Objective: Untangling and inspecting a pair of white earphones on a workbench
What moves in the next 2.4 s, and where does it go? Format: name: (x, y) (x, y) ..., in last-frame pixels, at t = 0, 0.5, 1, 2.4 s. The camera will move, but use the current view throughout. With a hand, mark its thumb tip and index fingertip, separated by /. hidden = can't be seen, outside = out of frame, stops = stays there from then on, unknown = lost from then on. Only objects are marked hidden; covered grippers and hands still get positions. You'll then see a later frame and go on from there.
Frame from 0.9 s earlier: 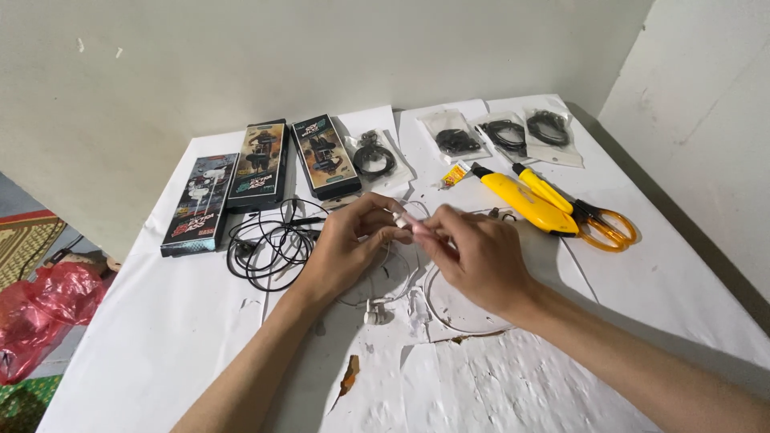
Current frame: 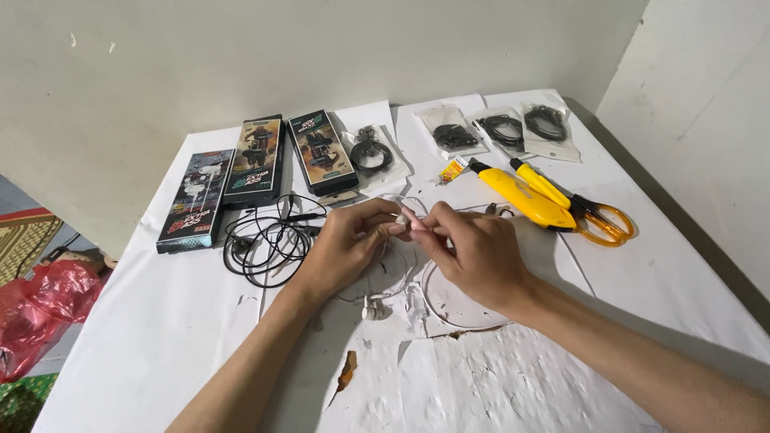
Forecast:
small pink tool: (416, 224) (415, 230) (416, 226) (420, 202)
right hand: (415, 232)/(424, 236) (416, 235)/(426, 236) (418, 233)/(426, 232) (431, 210)/(428, 208)

